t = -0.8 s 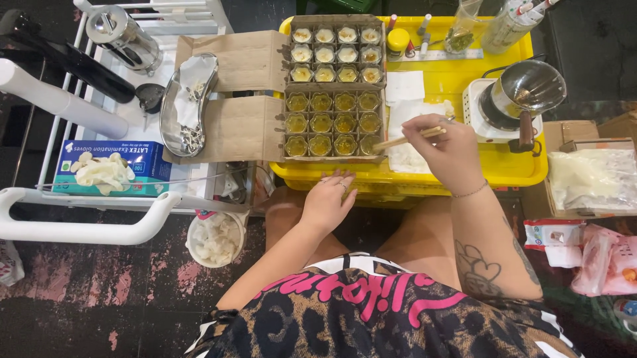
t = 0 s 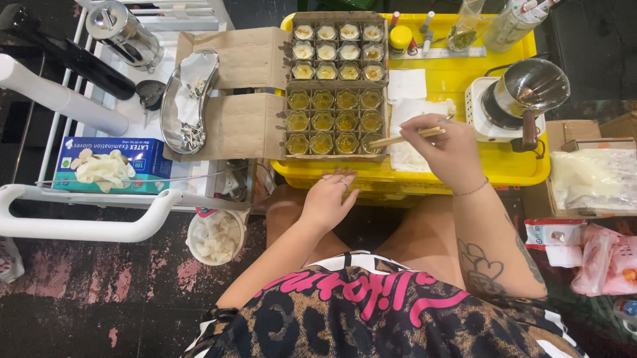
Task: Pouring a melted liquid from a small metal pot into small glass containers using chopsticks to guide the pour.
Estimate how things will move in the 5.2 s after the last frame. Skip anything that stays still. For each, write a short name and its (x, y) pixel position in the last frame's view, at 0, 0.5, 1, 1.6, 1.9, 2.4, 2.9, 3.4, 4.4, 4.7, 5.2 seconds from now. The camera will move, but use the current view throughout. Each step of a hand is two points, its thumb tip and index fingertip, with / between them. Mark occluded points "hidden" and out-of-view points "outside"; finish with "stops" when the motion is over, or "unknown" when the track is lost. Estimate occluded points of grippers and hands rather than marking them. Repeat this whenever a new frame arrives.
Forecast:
pair of wooden chopsticks: (407, 137) (416, 136) (409, 136) (410, 135) (413, 133) (414, 136) (419, 140) (422, 149) (424, 155) (423, 156) (421, 160)
right hand: (408, 131)/(408, 126) (414, 130)/(413, 125) (410, 130)/(410, 124) (413, 129)/(412, 123) (415, 127)/(413, 122) (414, 129)/(412, 122) (422, 133)/(422, 126) (425, 144)/(428, 137) (429, 149)/(433, 143) (428, 149)/(432, 143) (425, 153)/(428, 148)

